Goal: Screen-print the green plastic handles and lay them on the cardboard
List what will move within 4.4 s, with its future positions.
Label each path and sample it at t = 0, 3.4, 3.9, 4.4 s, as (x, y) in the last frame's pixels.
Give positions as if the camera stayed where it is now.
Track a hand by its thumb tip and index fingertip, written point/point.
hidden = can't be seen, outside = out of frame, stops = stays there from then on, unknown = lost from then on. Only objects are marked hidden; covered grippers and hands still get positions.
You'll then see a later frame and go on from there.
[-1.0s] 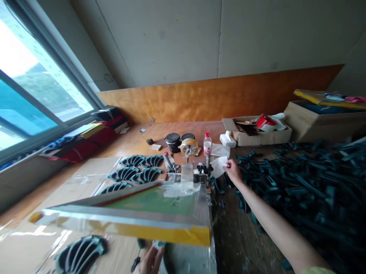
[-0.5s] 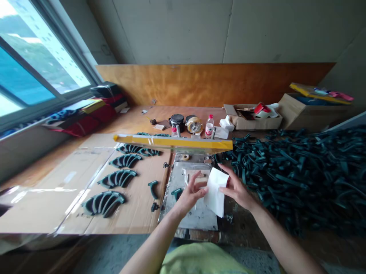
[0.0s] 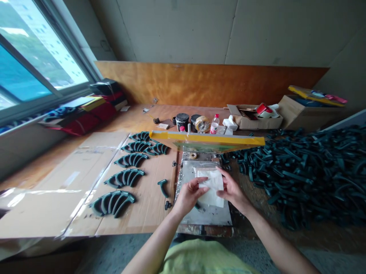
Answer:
white tissue: (210, 187) (219, 191) (225, 204) (228, 191)
clear bottle with red cap and label: (182, 130) (162, 175) (174, 151) (183, 135)
left hand: (208, 189)/(208, 180) (165, 172)/(166, 169) unknown
right hand: (216, 191)/(215, 169) (223, 187)/(220, 185) (230, 199)/(228, 200) (230, 187)/(228, 186)

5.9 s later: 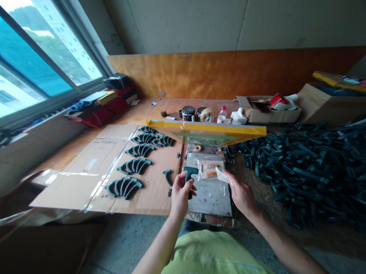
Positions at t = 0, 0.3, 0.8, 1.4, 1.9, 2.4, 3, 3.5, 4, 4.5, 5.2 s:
white tissue: (222, 175) (209, 172) (209, 175) (229, 162) (241, 150) hidden hidden hidden hidden hidden hidden
green plastic handle: (190, 177) (197, 178) (203, 183) (217, 176) (226, 173) (226, 175) (221, 174) (218, 179) (236, 192) (255, 204) hidden
green plastic handle: hidden hidden hidden hidden hidden hidden hidden hidden hidden (265, 147) (205, 169)
left hand: (192, 178)/(188, 175) (203, 181)/(196, 177) (210, 186)/(204, 183) (224, 181)/(217, 177) (233, 174)/(226, 173) (233, 173)/(224, 175) (227, 172)/(217, 173) (225, 178)/(217, 179) unknown
right hand: (229, 182)/(220, 172) (218, 174)/(210, 167) (208, 171)/(209, 174) (229, 163)/(229, 168) (239, 147)/(239, 150) (223, 144)/(221, 142) (233, 151)/(229, 150) (233, 162)/(235, 162) (265, 162)/(259, 162) (265, 151)/(259, 144) (203, 173)/(200, 164)

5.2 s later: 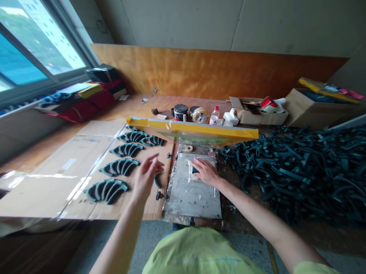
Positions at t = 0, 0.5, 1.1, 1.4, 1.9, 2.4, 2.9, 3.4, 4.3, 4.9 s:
screen-printing frame with yellow tape: (194, 134) (189, 170) (189, 185) (189, 185) (189, 185) (192, 163) (187, 133) (187, 133) (189, 185) (189, 184)
small wooden squeegee: (201, 136) (201, 136) (202, 156) (201, 170) (201, 167) (198, 141) (198, 141) (198, 141) (198, 141) (200, 168)
green plastic handle: (196, 170) hidden hidden hidden hidden hidden (177, 176) (149, 177) stops
left hand: (158, 160)/(160, 156) (148, 157)/(160, 158) (166, 183)/(165, 177) (166, 183)/(166, 177) (165, 182)/(165, 177) (148, 150)/(160, 152) (181, 176)/(185, 183) (155, 178)/(152, 190) (158, 174)/(162, 170) (165, 182)/(165, 177)
right hand: (195, 175)/(192, 165) (217, 165)/(213, 163) (202, 159)/(201, 158) (207, 174)/(202, 176) (201, 171)/(198, 171) (217, 145)/(218, 142) (188, 183)/(188, 181) (244, 180)/(250, 172) (219, 155)/(217, 150) (205, 169)/(200, 171)

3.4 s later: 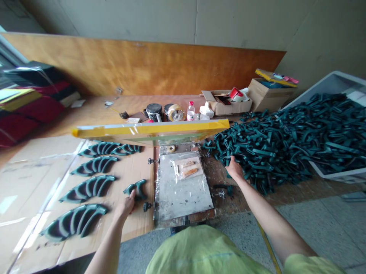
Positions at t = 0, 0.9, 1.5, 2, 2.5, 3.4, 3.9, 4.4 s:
screen-printing frame with yellow tape: (163, 133) (176, 186) (177, 185) (177, 185) (174, 169) (167, 132) (167, 132) (176, 174)
small wooden squeegee: (177, 139) (177, 139) (184, 167) (185, 169) (180, 138) stops
green plastic handle: (230, 160) hidden hidden hidden hidden (122, 209) (126, 199) (126, 199)
green plastic handle: hidden hidden hidden hidden hidden (220, 164) (184, 167) hidden
left hand: (139, 189)/(138, 203) (138, 185)/(143, 179) (150, 190)/(149, 185) (150, 190)/(149, 185) unknown
right hand: (227, 166)/(231, 158) (201, 149)/(198, 145) (189, 165)/(186, 168) (187, 169)/(181, 170) (196, 140)/(196, 135) (221, 167)/(221, 164) (188, 169)/(184, 168) (201, 150)/(197, 146)

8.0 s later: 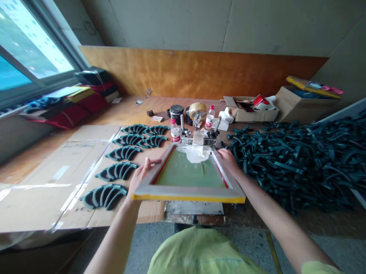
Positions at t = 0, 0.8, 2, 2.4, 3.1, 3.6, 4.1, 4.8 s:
screen-printing frame with yellow tape: (190, 170) (200, 132) stops
small wooden squeegee: (198, 139) (202, 164) hidden hidden hidden hidden hidden hidden
green plastic handle: (158, 180) (158, 180) (158, 180) (158, 180) (158, 180) (158, 177) (156, 165) (162, 152)
green plastic handle: (151, 183) (151, 183) (151, 183) (151, 183) (151, 183) (150, 180) (148, 166) (156, 152)
green plastic handle: (145, 188) (145, 188) (145, 188) (145, 188) (145, 188) (142, 186) (140, 170) (149, 152)
green plastic handle: hidden (138, 193) (138, 193) (138, 193) (138, 193) (135, 193) (132, 175) (142, 154)
green plastic handle: hidden hidden (199, 167) (159, 197) (143, 201) (131, 204) (127, 183) (137, 158)
green plastic handle: hidden hidden hidden hidden (238, 149) (232, 158) (228, 163) (206, 169)
left hand: (152, 160)/(160, 161) (166, 184)/(166, 180) (163, 151)/(170, 151) (156, 195)/(165, 197) unknown

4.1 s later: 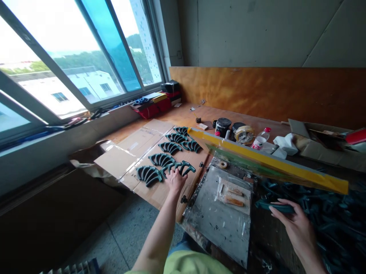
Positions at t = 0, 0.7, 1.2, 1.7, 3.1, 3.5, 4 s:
screen-printing frame with yellow tape: (252, 158) (252, 158) (252, 158) hidden (216, 205) (238, 156) (232, 151)
green plastic handle: (189, 168) (197, 158) stops
green plastic handle: (183, 166) (193, 156) stops
green plastic handle: (177, 167) (188, 154) stops
green plastic handle: (170, 168) (182, 154) stops
green plastic handle: (165, 173) (178, 155) stops
green plastic handle: (273, 207) (238, 198) (229, 192) hidden hidden (231, 193) (189, 181)
left hand: (187, 175)/(180, 173) (195, 161)/(190, 156) (193, 156)/(194, 154) unknown
right hand: (271, 207)/(278, 200) (240, 201)/(241, 198) (227, 196)/(225, 186) (257, 191)/(252, 185) (237, 171)/(237, 158) (239, 196)/(241, 190) (248, 220)/(247, 226)

